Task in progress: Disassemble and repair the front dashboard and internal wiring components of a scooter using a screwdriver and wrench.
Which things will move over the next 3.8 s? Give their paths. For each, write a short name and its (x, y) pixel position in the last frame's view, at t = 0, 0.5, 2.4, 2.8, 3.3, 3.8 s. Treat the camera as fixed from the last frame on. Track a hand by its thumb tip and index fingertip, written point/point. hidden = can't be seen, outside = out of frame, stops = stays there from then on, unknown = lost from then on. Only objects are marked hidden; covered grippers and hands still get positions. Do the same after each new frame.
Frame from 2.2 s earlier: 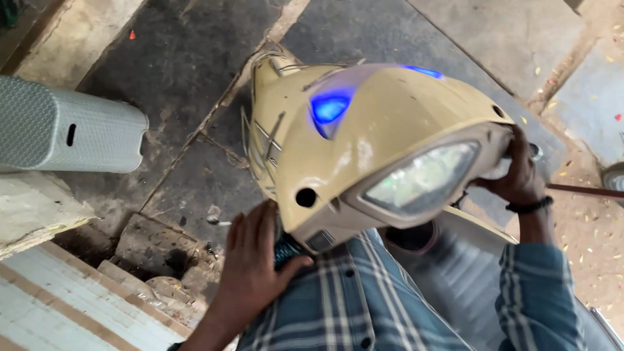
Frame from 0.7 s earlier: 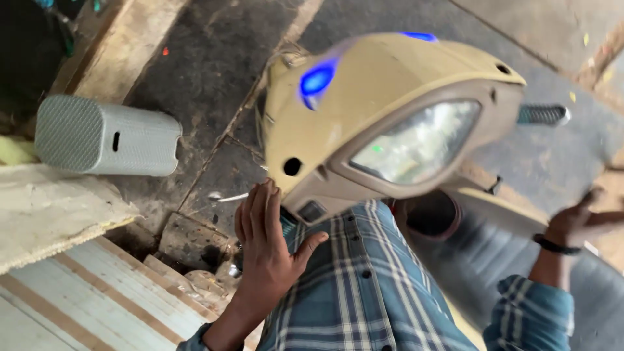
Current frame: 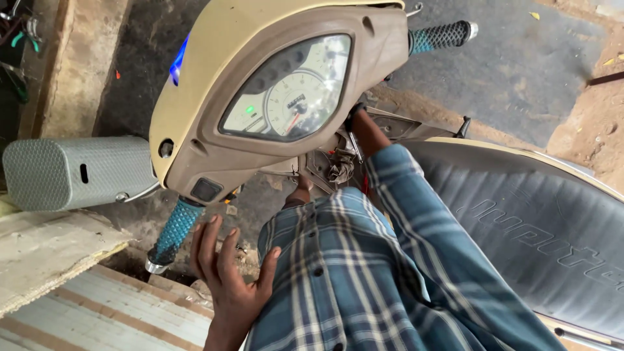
dirty grey-brown rag: (340, 168) (340, 168) (354, 158) (329, 210) (377, 159) (375, 156)
right hand: (334, 101)/(330, 98) (327, 104)/(324, 102) (348, 171)/(356, 150) (319, 225)/(327, 207) (368, 160)/(381, 156) (346, 179)/(344, 171)

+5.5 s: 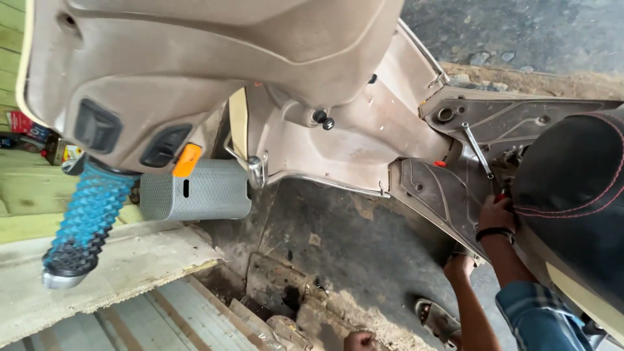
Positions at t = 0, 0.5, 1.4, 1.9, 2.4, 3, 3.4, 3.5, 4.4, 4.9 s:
red-handled screwdriver: (501, 197) outside hidden hidden hidden hidden hidden hidden hidden hidden
beige scooter handlebar with dashboard: (205, 54) (205, 54) (205, 54) (205, 54) (205, 54) outside outside outside outside outside
small metal screw: hidden hidden (48, 173) (85, 195) (44, 125) (12, 80) outside (1, 80) (31, 93) (61, 88)
left hand: (375, 335)/(377, 333) (387, 338)/(387, 336) (49, 211)/(96, 180) (51, 190)/(106, 166) outside/(60, 111) (14, 106)/(46, 106) outside/(16, 93) (3, 107)/(27, 95) (55, 130)/(43, 106) (88, 218)/outside
right hand: (427, 250)/(428, 249) outside/(454, 349) outside outside outside outside/(160, 283) outside/(156, 295) outside/(151, 308) outside/(186, 295) outside/(211, 279)

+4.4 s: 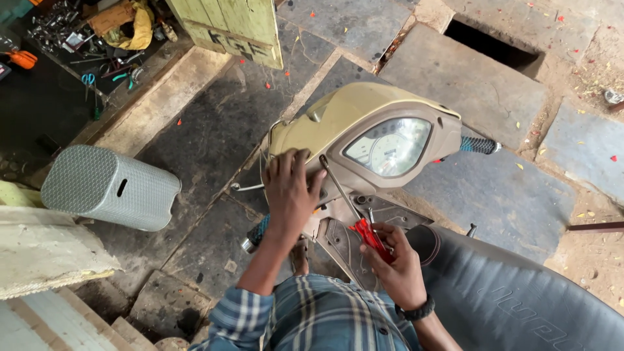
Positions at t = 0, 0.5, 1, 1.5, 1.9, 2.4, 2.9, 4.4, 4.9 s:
beige scooter handlebar with dashboard: (375, 145) (377, 143) (377, 140) (375, 139) (376, 139) (377, 137) stops
left hand: (324, 172)/(306, 156) (340, 203)/(305, 154) (336, 192)/(304, 148) (332, 185)/(300, 143) stops
right hand: (364, 246)/(374, 227) (370, 235)/(371, 226) (366, 233)/(370, 231) (365, 237)/(364, 241) (360, 243)/(366, 242) (356, 252)/(377, 240) (360, 241)/(370, 231) (362, 240)/(379, 238) (382, 250)/(381, 255)

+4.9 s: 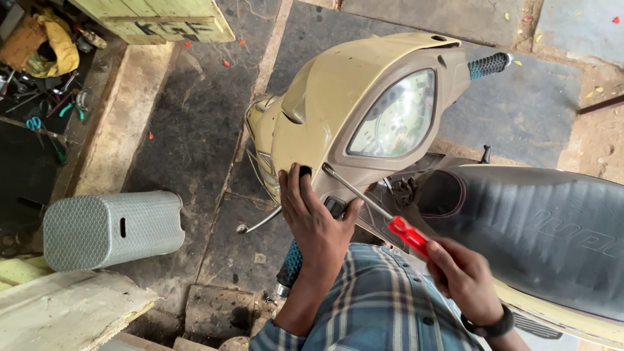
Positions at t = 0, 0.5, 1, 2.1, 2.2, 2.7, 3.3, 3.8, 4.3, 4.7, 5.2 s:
red-handled screwdriver: (390, 218) (389, 219) (388, 219) (382, 221) (383, 222) (386, 223) (378, 228) (386, 222) stops
right hand: (434, 253)/(433, 254) (438, 248)/(425, 249) (439, 261)/(440, 249) (445, 262)/(438, 276) (451, 257)/(429, 266) (435, 274)/(440, 255) (443, 263)/(420, 258) (430, 261)/(435, 256) (425, 255)/(424, 244) (424, 248)/(409, 271) (400, 263)/(414, 230)

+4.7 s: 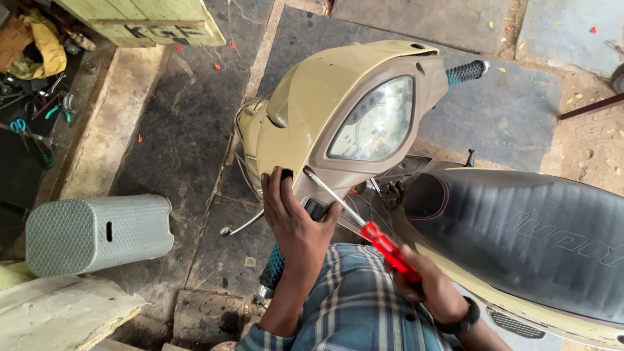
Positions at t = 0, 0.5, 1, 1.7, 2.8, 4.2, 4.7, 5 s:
red-handled screwdriver: (364, 224) (365, 223) (419, 232) (538, 219) (504, 223) (447, 259) (467, 247) (476, 204)
beige scooter handlebar with dashboard: (362, 118) (362, 117) (362, 115) (342, 114) stops
small metal screw: hidden hidden hidden hidden hidden (411, 204) (440, 199) (443, 142)
left hand: (341, 202)/(286, 173) (341, 204)/(287, 174) (338, 201)/(283, 171) (340, 243)/(336, 241) (348, 242)/(344, 241) (405, 200)/(415, 197) (440, 201)/(445, 191) (444, 147)/(441, 147)
right hand: (406, 248)/(392, 271) (380, 262)/(394, 231) (465, 256)/(453, 230) (522, 228)/(530, 233) (505, 238)/(519, 238) (465, 281)/(460, 263) (493, 261)/(468, 257) (495, 223)/(473, 213)

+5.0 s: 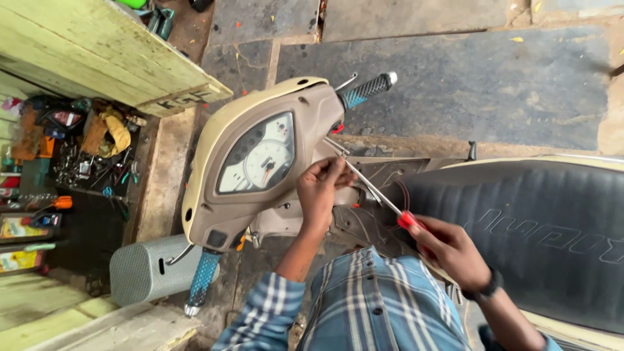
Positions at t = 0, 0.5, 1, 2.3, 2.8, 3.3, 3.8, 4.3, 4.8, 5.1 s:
red-handled screwdriver: (399, 213) (361, 148) (360, 144) (353, 139) (354, 134) (353, 135) (360, 130) (353, 135) (353, 136) (349, 130)
small metal screw: (343, 159) (307, 106) (309, 109) (311, 99) (312, 97) (310, 99) (308, 106) (306, 108) (306, 108) (301, 107)
left hand: (342, 164)/(346, 164) (335, 120)/(321, 122) (342, 119)/(307, 113) (313, 131)/(303, 86) (309, 128)/(307, 92) (309, 124)/(308, 92) (311, 128)/(307, 97) stops
right hand: (415, 230)/(402, 222) (372, 163)/(380, 152) (369, 156)/(377, 147) (362, 153)/(370, 144) (363, 155)/(376, 143) (359, 150)/(378, 139) (373, 136)/(380, 133) (367, 142)/(371, 137) (369, 139)/(372, 137) (358, 143)/(370, 130)

